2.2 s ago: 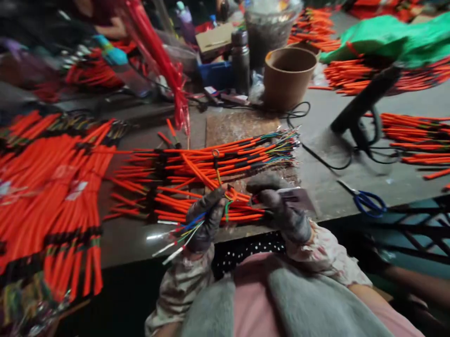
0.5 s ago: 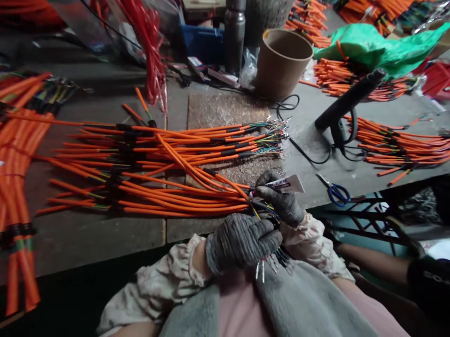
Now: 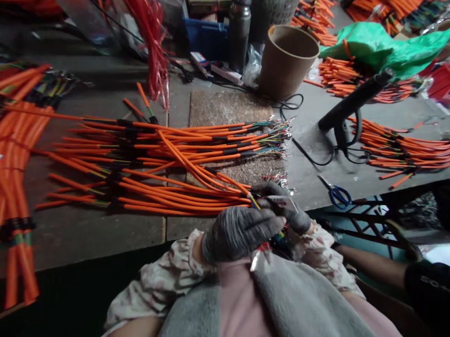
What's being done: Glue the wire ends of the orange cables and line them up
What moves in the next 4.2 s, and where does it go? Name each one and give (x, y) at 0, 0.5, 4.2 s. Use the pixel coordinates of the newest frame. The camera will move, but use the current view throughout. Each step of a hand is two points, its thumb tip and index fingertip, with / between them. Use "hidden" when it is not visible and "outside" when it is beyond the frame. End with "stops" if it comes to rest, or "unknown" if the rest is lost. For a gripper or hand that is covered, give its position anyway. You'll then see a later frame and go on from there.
white and purple glue tube: (278, 202) (291, 188) (293, 181)
left hand: (264, 236)/(278, 228) (220, 172)/(221, 168) (247, 139)/(245, 140)
right hand: (260, 205)/(256, 195) (297, 175)/(289, 176) (288, 173)/(277, 177)

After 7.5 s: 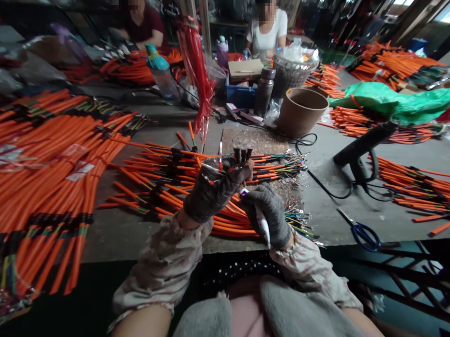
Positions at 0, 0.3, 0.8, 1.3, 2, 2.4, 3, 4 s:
white and purple glue tube: (260, 219) (295, 201) (298, 203) (320, 220) (305, 216) (298, 222) (312, 211) (318, 216)
orange cable with colored wire ends: (205, 178) (218, 188) (220, 189) (220, 189) (231, 186) (232, 187) (221, 191) hidden
left hand: (234, 164)/(246, 166) (290, 263)/(298, 259) (296, 277)/(304, 272) (252, 205)/(254, 199) (280, 200)/(282, 200) (278, 194)/(273, 200) (269, 203)/(272, 201) (302, 132)/(278, 150)
right hand: (244, 199)/(244, 201) (269, 200)/(275, 201) (273, 207)/(278, 208) (299, 218)/(293, 215) (297, 213)/(289, 216) (278, 213)/(276, 193) (302, 202)/(293, 197) (311, 211)/(296, 209)

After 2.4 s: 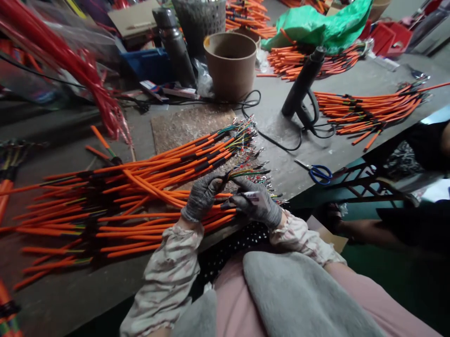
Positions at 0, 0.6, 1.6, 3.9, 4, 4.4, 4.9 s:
white and purple glue tube: (253, 198) (268, 178) (272, 183) (275, 200) (275, 186) (265, 185) (274, 212)
orange cable with colored wire ends: hidden hidden (177, 189) (150, 214) (160, 207) (170, 200) (168, 196)
left hand: (223, 180)/(226, 185) (230, 185)/(234, 181) (203, 98)/(199, 131) (264, 225)/(270, 211) (281, 252)/(291, 246) (284, 256)/(291, 248) (202, 194)/(203, 187)
right hand: (231, 199)/(226, 176) (255, 174)/(248, 171) (262, 181)/(250, 184) (245, 188)/(247, 185) (249, 188)/(253, 186) (246, 193)/(249, 192) (272, 197)/(267, 198)

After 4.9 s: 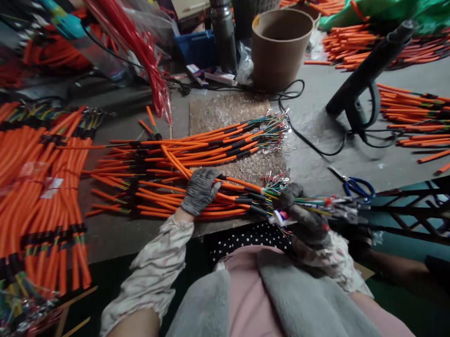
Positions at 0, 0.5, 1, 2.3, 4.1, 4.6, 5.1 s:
white and purple glue tube: (292, 219) (314, 207) (354, 208) (285, 211) (266, 186) (222, 215) (228, 201)
orange cable with colored wire ends: hidden hidden hidden (186, 176) (153, 180) (152, 179) (174, 180)
left hand: (221, 181)/(224, 175) (280, 197)/(288, 174) (236, 183)/(238, 182) (241, 150)/(237, 150) (191, 216)/(195, 175) (198, 191)/(193, 166) unknown
right hand: (294, 202)/(287, 202) (312, 192)/(306, 192) (330, 196)/(316, 171) (265, 203)/(252, 199) (244, 181)/(234, 174) (206, 198)/(208, 205) (216, 189)/(213, 194)

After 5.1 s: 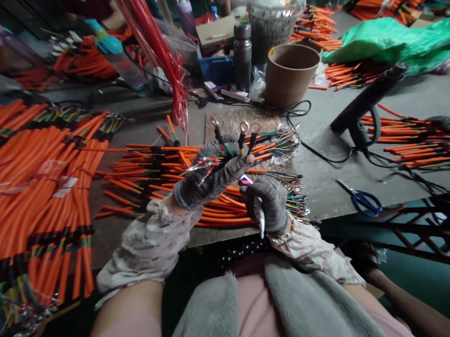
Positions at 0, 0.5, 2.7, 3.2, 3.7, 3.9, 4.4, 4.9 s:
white and purple glue tube: (256, 203) (284, 200) (307, 212) (247, 203) (263, 194) (260, 183) (253, 206) (267, 198)
orange cable with colored wire ends: hidden hidden (211, 179) (207, 180) (197, 179) stops
right hand: (243, 192)/(242, 196) (265, 202)/(271, 200) (294, 202)/(286, 204) (243, 192)/(238, 185) (243, 189)/(236, 181) (243, 179)/(241, 183) (231, 196)/(236, 198) (242, 187)/(252, 190)

